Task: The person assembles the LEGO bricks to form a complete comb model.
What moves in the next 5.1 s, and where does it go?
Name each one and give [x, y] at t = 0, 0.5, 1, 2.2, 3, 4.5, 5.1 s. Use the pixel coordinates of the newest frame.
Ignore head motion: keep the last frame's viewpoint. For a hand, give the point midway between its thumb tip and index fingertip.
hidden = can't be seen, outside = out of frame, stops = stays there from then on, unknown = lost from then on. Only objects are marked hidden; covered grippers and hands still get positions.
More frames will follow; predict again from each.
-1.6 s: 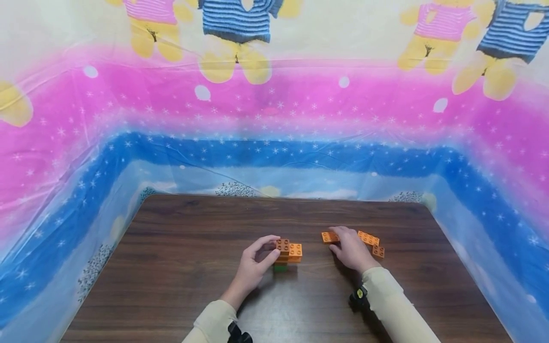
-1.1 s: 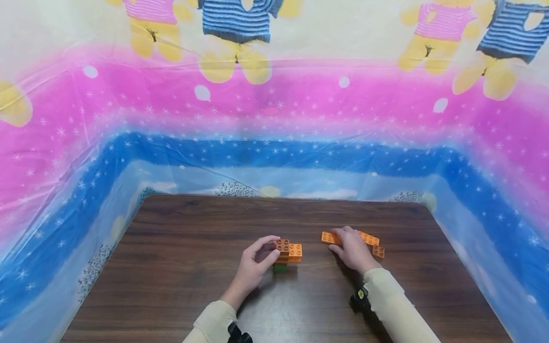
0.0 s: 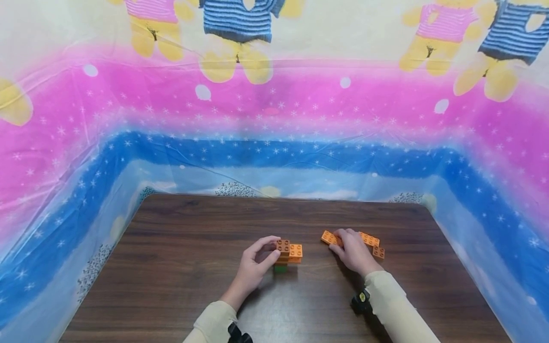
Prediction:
long orange LEGO brick: [332, 239] [327, 237] [318, 235] [299, 240] [293, 243] stops
right hand: [324, 236] [318, 234] [311, 234] [291, 237] [286, 240] stops

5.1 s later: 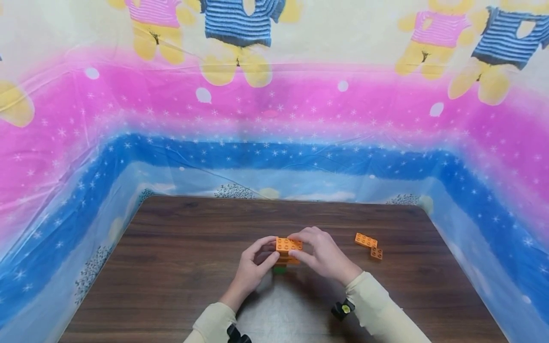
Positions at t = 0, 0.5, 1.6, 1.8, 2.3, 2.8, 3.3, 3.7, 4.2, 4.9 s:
right hand: [282, 242] [282, 242] [282, 241] [282, 242] [287, 241] [302, 239] [319, 239] [337, 239] [352, 242] [360, 248]

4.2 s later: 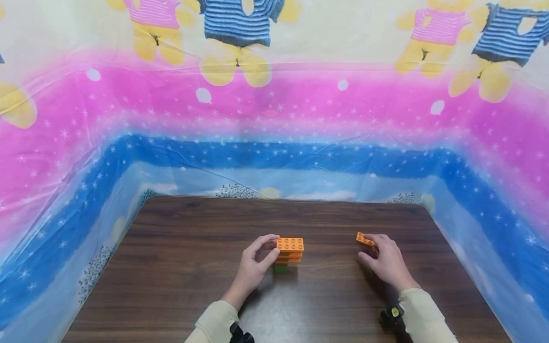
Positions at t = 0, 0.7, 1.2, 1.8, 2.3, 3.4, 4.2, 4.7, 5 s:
small brown square LEGO brick: [376, 252] [377, 252] [376, 255] [375, 255] [363, 255] [334, 246] [317, 235] [309, 234] [301, 234]
right hand: [353, 241] [361, 246] [363, 251] [364, 253] [351, 251] [323, 244] [308, 233] [301, 233] [294, 233]

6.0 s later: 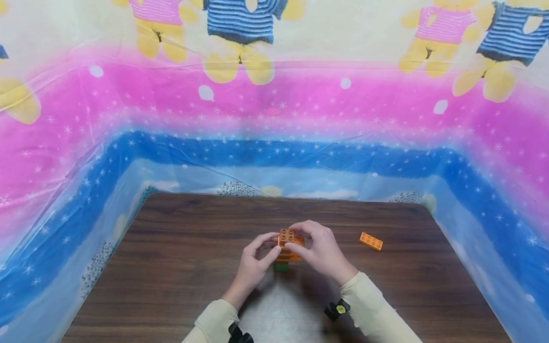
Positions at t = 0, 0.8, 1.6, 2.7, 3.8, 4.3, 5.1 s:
right hand: [282, 235] [280, 236] [280, 236] [281, 234] [307, 228] [328, 231] [350, 234]

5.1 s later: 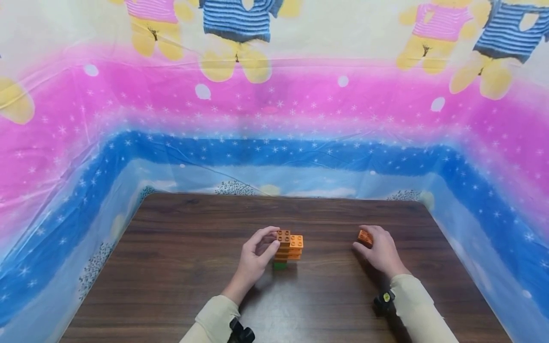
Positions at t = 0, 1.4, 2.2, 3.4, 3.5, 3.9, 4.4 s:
long orange LEGO brick: [367, 237] [368, 239] [361, 234] [331, 229] [329, 229] [321, 228] [310, 230]
right hand: [348, 232] [358, 238] [352, 232] [323, 227] [321, 227] [315, 227] [304, 229]

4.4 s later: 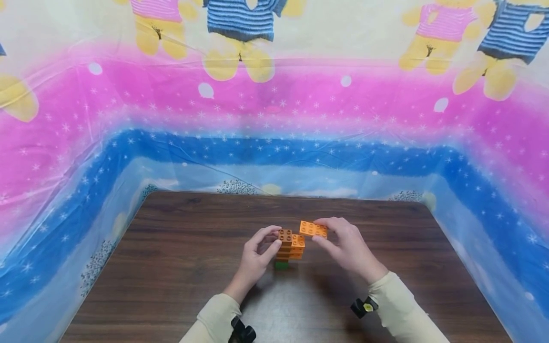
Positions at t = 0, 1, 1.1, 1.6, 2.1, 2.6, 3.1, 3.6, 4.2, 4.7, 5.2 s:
long orange LEGO brick: [313, 230] [298, 232] [298, 232] [295, 233] stops
right hand: [306, 228] [291, 230] [290, 230] [288, 232] stops

